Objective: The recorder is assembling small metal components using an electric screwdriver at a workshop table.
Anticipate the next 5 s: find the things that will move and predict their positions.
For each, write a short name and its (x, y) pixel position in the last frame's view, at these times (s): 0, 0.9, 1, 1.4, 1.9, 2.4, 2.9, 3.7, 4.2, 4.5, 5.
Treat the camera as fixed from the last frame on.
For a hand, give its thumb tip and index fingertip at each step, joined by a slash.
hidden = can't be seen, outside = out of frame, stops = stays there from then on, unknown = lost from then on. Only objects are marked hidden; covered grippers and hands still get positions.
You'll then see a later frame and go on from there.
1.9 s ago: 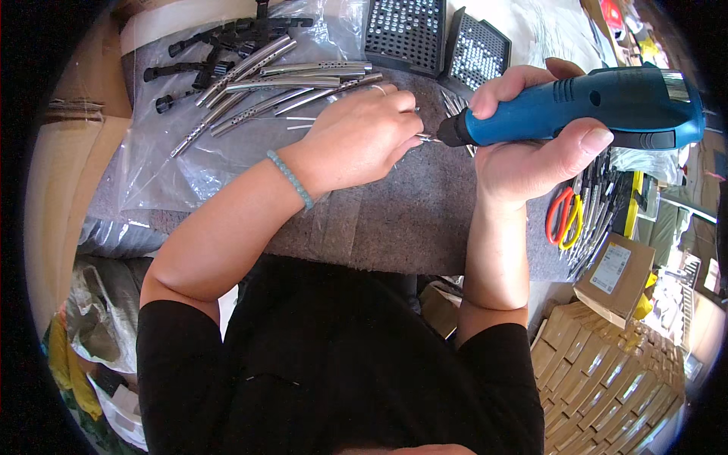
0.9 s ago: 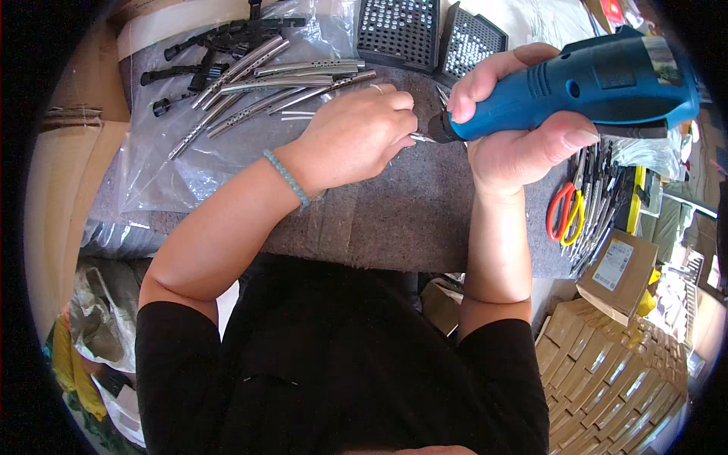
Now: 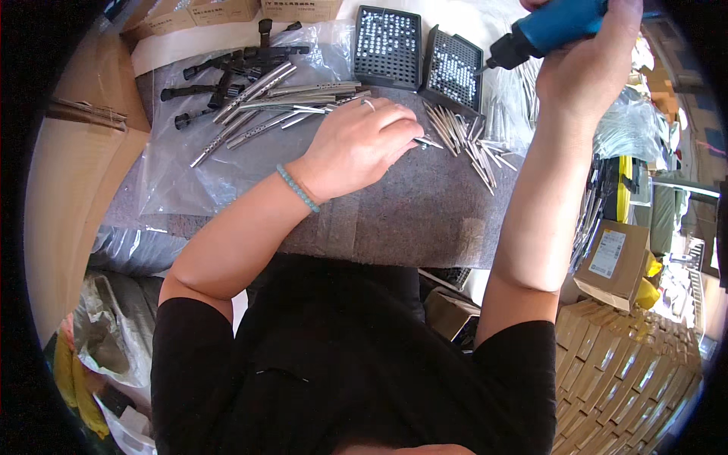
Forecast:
blue electric screwdriver: (560, 24) outside stops
perforated steel tube with prongs: (416, 139) (440, 141) (442, 142) (453, 143) (361, 203) (353, 271) (365, 258) (376, 265) (385, 273) (381, 273) (380, 265)
black plastic clip cap: hidden hidden hidden hidden (201, 151) (228, 191) (271, 218) (293, 225) (304, 231) (305, 230) (313, 232)
left hand: (407, 147)/(413, 135) (402, 155)/(409, 148) (403, 160)/(408, 153) (228, 112)/(233, 100) (197, 173)/(211, 165) (217, 195)/(240, 188) (262, 217)/(286, 219) (298, 232)/(319, 221) (327, 248)/(327, 225) (326, 250)/(325, 225) (344, 260)/(352, 221)

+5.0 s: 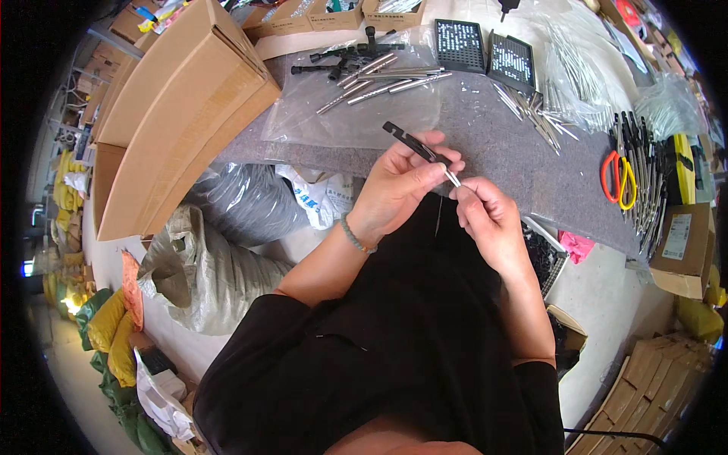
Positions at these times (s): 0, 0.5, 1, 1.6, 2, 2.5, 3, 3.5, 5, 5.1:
perforated steel tube with prongs: (463, 190) (466, 133) (453, 132) (449, 132) (453, 132) (457, 133) (450, 129) (456, 139) hidden hidden
black plastic clip cap: (411, 142) (429, 105) (429, 100) (426, 103) (427, 99) (423, 102) (421, 100) (420, 102) hidden hidden
left hand: (433, 167)/(440, 137) (446, 125)/(453, 109) (435, 111)/(456, 113) (430, 112)/(452, 118) (436, 116)/(456, 120) (433, 116)/(454, 116) (429, 114)/(451, 114) (431, 120)/(452, 117) (427, 153)/(432, 132) (412, 149)/(419, 129)
right hand: (458, 196)/(454, 198) (462, 139)/(470, 117) (453, 139)/(453, 132) (451, 140)/(449, 135) (452, 134)/(450, 134) (453, 136)/(458, 127) (448, 137)/(456, 126) (457, 149)/(464, 140) (664, 210)/(666, 208) (667, 213)/(667, 211)

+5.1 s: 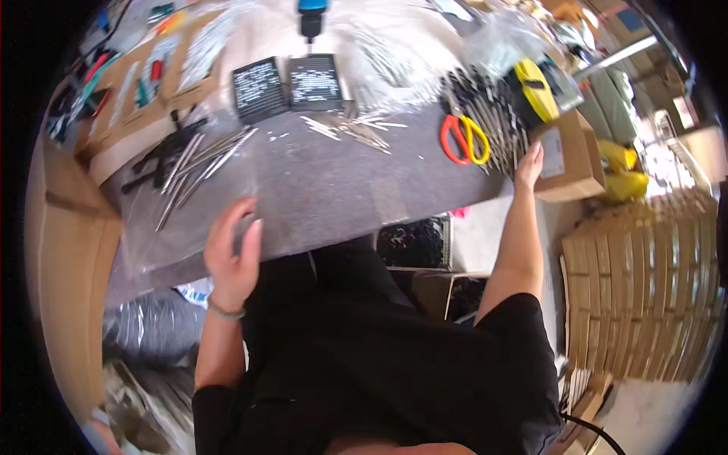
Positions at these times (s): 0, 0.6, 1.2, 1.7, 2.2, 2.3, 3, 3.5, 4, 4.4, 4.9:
perforated steel tube: hidden hidden hidden (249, 184) (272, 181) (272, 182) (275, 187) (275, 187) (262, 193) (266, 182) (265, 181)
thin forked metal strip: hidden hidden hidden hidden hidden hidden hidden hidden (363, 91) (293, 150) (291, 150)
left hand: (252, 226)/(250, 204) (221, 221)/(213, 200) (186, 169)/(179, 170) (246, 193)/(246, 179) (247, 169)/(255, 163) (248, 171)/(256, 165) (253, 175)/(260, 167) (254, 175)/(261, 167) (257, 167)/(267, 153) (275, 145)/(284, 145) (268, 147)/(281, 140)
right hand: (536, 144)/(535, 140) (529, 163)/(534, 159) (519, 133)/(525, 122) (284, 191)/(275, 175) (398, 85)/(402, 82) (398, 82)/(401, 81) (391, 82)/(397, 86) (398, 61)/(399, 61) (379, 107)/(373, 110) (316, 158)/(313, 160) (318, 159)/(317, 153)

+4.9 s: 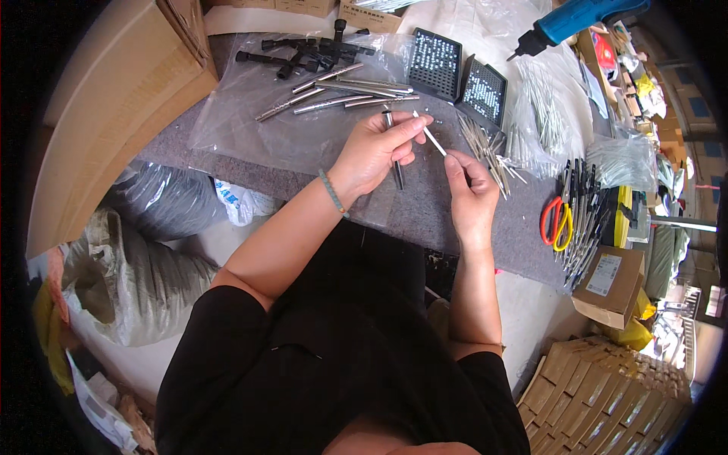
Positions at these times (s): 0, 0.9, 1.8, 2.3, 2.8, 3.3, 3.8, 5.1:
perforated steel tube: (394, 149) (391, 125) (416, 130) (419, 136) (417, 134) (437, 152) (439, 157) (404, 153)
thin forked metal strip: (432, 138) (440, 178) (441, 171) (428, 148) (413, 125) (397, 101) (403, 117) (343, 117)
left hand: (418, 122)/(431, 123) (379, 103)/(381, 97) (425, 143)/(434, 136) (428, 146)/(435, 142) (428, 143)/(433, 139) (383, 93)/(417, 93) (391, 109)/(428, 114) (395, 149)/(406, 141)
right hand: (448, 161)/(448, 154) (455, 208)/(461, 202) (436, 177)/(449, 155) (438, 185)/(446, 170) (439, 176)/(456, 160) (441, 178)/(453, 167) (442, 182)/(451, 170) (441, 189)/(453, 177)

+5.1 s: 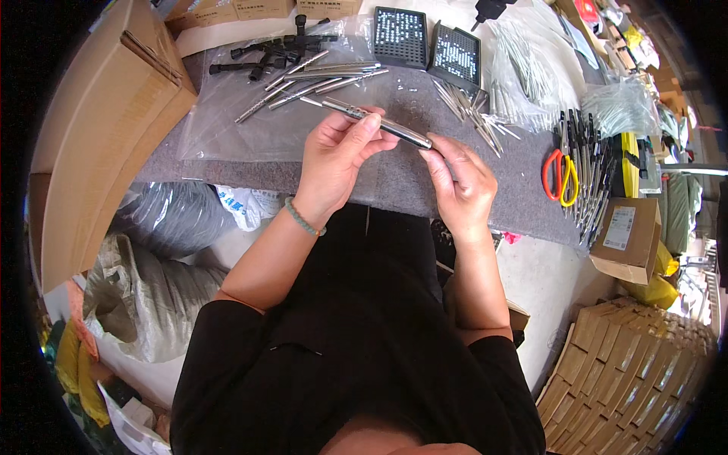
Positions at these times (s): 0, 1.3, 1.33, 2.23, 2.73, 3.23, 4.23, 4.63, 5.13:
blue electric screwdriver: (490, 10) (490, 10) (490, 10) hidden hidden hidden hidden outside (522, 3)
perforated steel tube: (378, 123) (415, 121) (415, 122) (422, 126) stops
thin forked metal strip: (311, 101) (337, 110) (336, 109) (335, 113) stops
small pointed metal rod: hidden hidden hidden (447, 133) (434, 129) stops
left hand: (367, 121)/(378, 112) (415, 128)/(418, 119) (415, 129)/(418, 120) (417, 130)/(427, 126) (414, 129)/(426, 123) stops
right hand: (422, 153)/(431, 138) (437, 133)/(438, 118) (442, 130)/(443, 115) (464, 142)/(467, 136) (443, 134)/(445, 126) (439, 139)/(443, 127) (450, 130)/(460, 110) outside outside

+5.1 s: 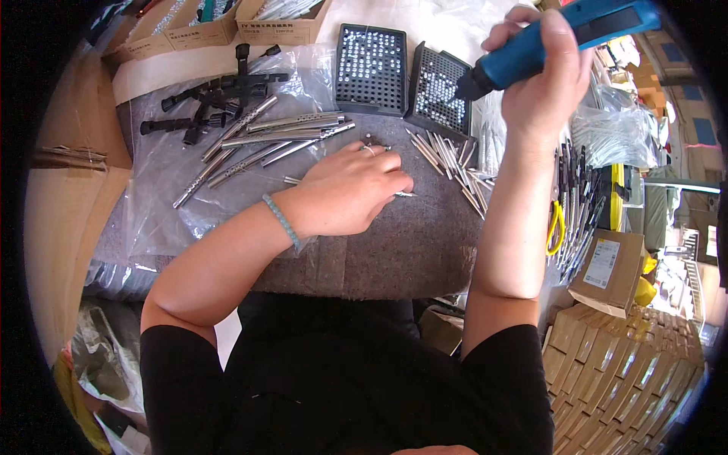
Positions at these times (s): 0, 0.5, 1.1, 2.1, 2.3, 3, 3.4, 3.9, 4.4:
blue electric screwdriver: (552, 43) (522, 44) (547, 79) (539, 123) (539, 125) (538, 129) (534, 142) (528, 141) (528, 141)
right hand: (579, 13)/(546, 6) (516, 23)/(497, 24) (590, 73)/(522, 43) (597, 154)/(510, 85) (603, 165)/(515, 89) (594, 187)/(507, 89) (543, 174)/(500, 109) (525, 169)/(490, 108) (529, 183)/(484, 111)

